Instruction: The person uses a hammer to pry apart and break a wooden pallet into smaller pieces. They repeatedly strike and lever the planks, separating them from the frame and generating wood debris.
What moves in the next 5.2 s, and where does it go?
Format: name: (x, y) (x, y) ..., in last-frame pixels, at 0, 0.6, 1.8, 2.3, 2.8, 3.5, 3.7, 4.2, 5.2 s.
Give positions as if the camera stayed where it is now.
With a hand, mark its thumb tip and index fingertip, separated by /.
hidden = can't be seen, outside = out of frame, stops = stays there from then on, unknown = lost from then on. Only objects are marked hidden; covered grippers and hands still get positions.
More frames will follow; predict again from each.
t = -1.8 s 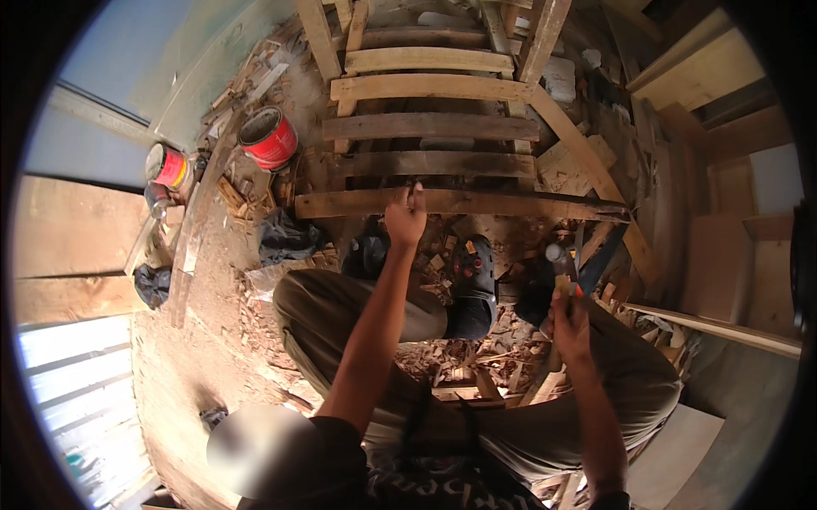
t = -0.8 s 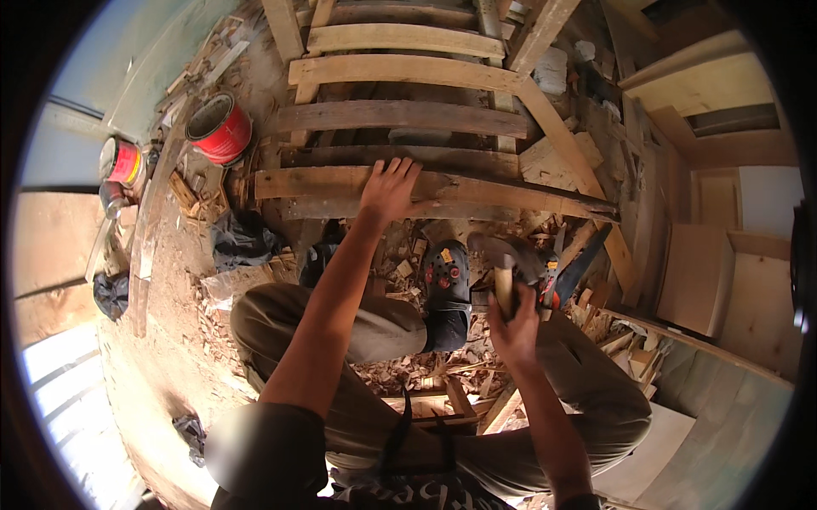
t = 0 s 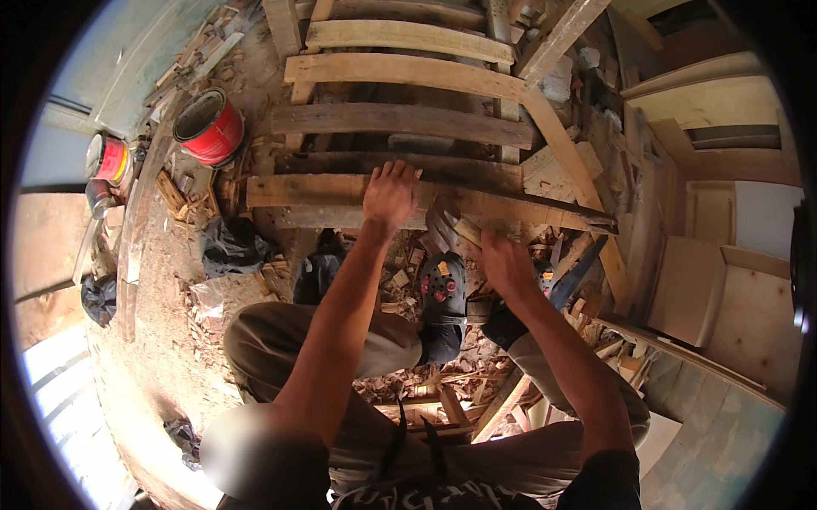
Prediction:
claw hammer with wooden handle: (462, 229) (445, 280) (455, 268) (462, 268) (470, 231) (490, 189) (488, 180) (493, 185) (505, 205)
right hand: (463, 255)/(483, 246) (460, 295)/(476, 270) (482, 279)/(489, 266) (469, 279)/(485, 272) (475, 236)/(492, 228) (487, 201)/(502, 205) (489, 202)/(507, 202) (482, 207)/(496, 207) (509, 217)/(513, 222)

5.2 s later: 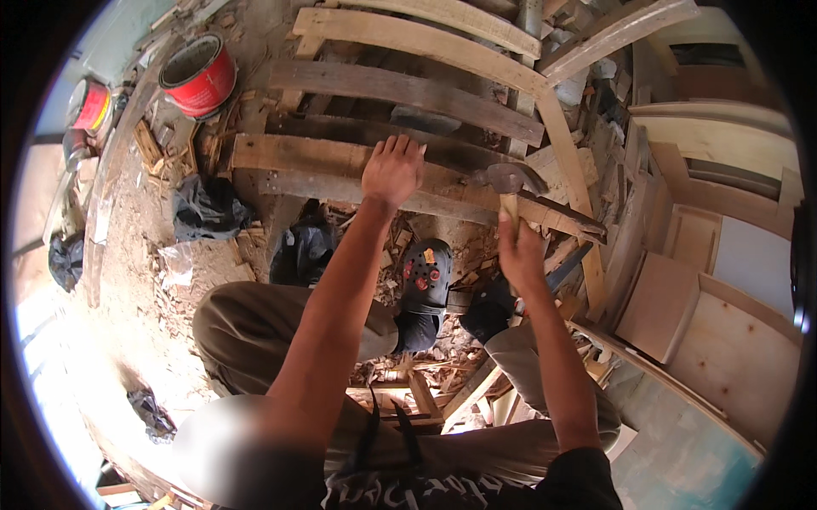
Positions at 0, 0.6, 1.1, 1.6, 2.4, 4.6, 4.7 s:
claw hammer with wooden handle: (508, 198) (504, 193) (516, 221) (505, 223) (497, 188) (546, 198) (547, 205)
right hand: (512, 211)/(513, 216) (498, 210)/(504, 214) (521, 220)/(491, 232) (502, 223)/(476, 232) (487, 206)/(502, 208) (539, 210)/(516, 225) (525, 217)/(505, 233)

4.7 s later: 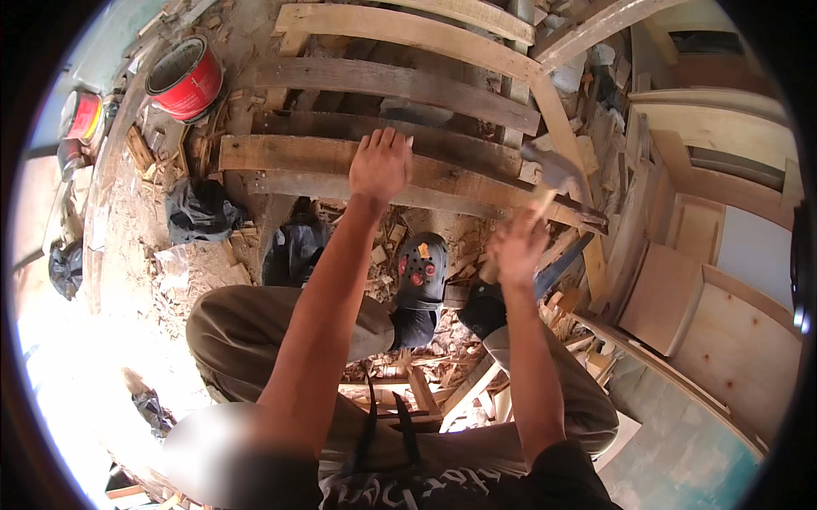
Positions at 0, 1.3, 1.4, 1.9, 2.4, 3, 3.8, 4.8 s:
claw hammer with wooden handle: (545, 195) (504, 204) (541, 218) (507, 241) (487, 220) (479, 215) (520, 247) (554, 244)
left hand: (408, 143)/(397, 147) (404, 136)/(394, 137) (402, 137)/(392, 138) (400, 137)/(391, 137) (397, 140)/(386, 140) (396, 132)/(385, 133) (398, 137)/(386, 139) (401, 142)/(391, 143)
right hand: (522, 208)/(501, 225) (495, 222)/(494, 229) (510, 226)/(503, 229) (478, 236)/(476, 239) (475, 236)/(477, 229) (474, 232)/(473, 240) (484, 244)/(479, 238) (503, 228)/(494, 229)

